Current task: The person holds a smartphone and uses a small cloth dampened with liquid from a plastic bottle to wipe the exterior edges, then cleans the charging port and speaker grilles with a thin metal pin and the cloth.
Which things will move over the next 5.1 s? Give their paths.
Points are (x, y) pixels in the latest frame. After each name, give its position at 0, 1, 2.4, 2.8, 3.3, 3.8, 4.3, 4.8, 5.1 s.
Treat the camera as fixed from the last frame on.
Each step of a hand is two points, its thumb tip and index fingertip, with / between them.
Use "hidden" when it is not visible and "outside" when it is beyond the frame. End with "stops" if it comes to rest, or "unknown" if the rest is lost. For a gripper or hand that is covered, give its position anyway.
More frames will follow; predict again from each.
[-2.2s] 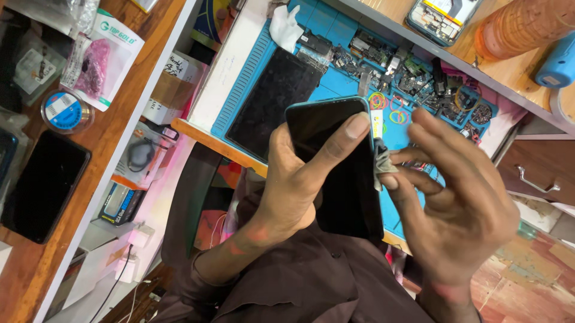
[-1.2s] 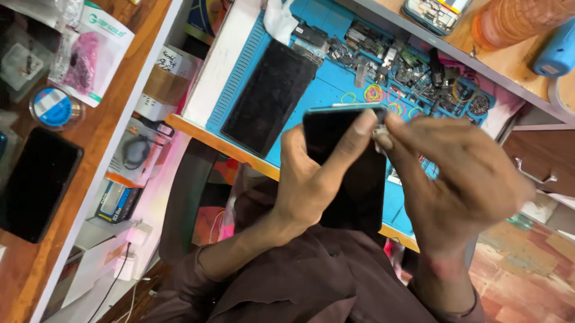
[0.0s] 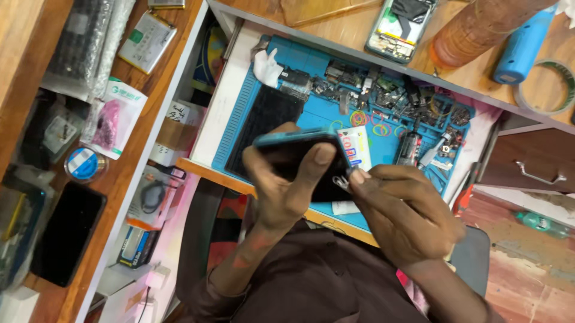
smartphone with blue edges: (307, 166) (303, 167) (305, 160) (295, 157) (284, 161) (294, 155) (280, 158) (276, 165) (325, 181)
small crumpled grey cloth: (343, 181) (352, 195) (356, 180) (335, 173) (350, 211) (356, 201) (355, 191) (353, 182) (350, 155)
left hand: (332, 160)/(309, 155) (309, 154)/(286, 144) (271, 122)/(261, 108) (259, 125)/(261, 103) (245, 122)/(262, 98) (224, 106)/(263, 85) (211, 117)/(252, 87) (236, 136)/(243, 109) (321, 146)/(328, 143)
right hand: (357, 177)/(368, 179) (357, 194)/(368, 186) (364, 185)/(377, 175) (346, 175)/(359, 164) (356, 204)/(366, 193) (350, 200)/(369, 202) (359, 198)/(378, 198) (358, 189)/(375, 188) (355, 155)/(368, 144)

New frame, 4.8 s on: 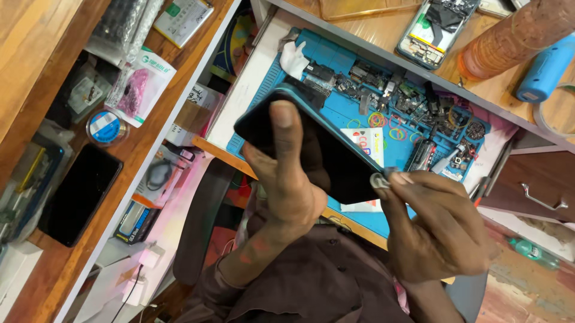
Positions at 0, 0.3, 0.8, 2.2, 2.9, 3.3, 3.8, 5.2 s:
smartphone with blue edges: (313, 151) (355, 174) (350, 163) (337, 161) (321, 152) (327, 148) (306, 141) (322, 158)
small crumpled grey cloth: (382, 179) (385, 151) (365, 154) (339, 196) (340, 199) (342, 195) (405, 199) (370, 189)
left hand: (284, 114)/(285, 93) (359, 138)/(360, 138) (311, 115)/(351, 76) (311, 110)/(330, 91) (303, 120)/(310, 92) (300, 122)/(311, 95) (222, 116)/(260, 87) (237, 159)/(299, 88)
right hand: (386, 186)/(405, 186) (390, 151)/(406, 141) (381, 156)/(382, 142) (349, 201)/(357, 186) (344, 205)/(348, 194) (349, 200)/(352, 188) (406, 198)/(420, 184) (374, 171)/(381, 168)

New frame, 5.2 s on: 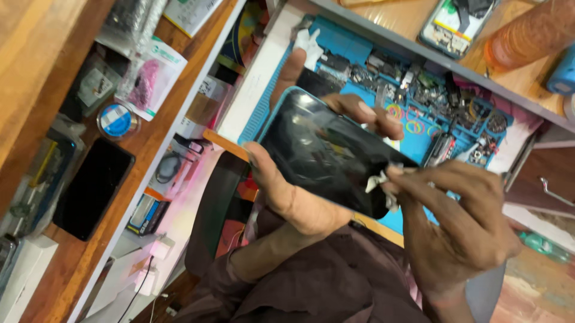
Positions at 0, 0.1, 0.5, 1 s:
smartphone with blue edges: (334, 154) (342, 159) (356, 156) (370, 163)
small crumpled grey cloth: (383, 187) (379, 177) (351, 197) (341, 201)
left hand: (247, 155)/(310, 81) (272, 154)/(339, 89) (300, 117)/(387, 97) (327, 98)/(411, 113)
right hand: (387, 168)/(395, 165) (390, 157)/(397, 155) (358, 210)/(352, 192) (366, 210)/(351, 193)

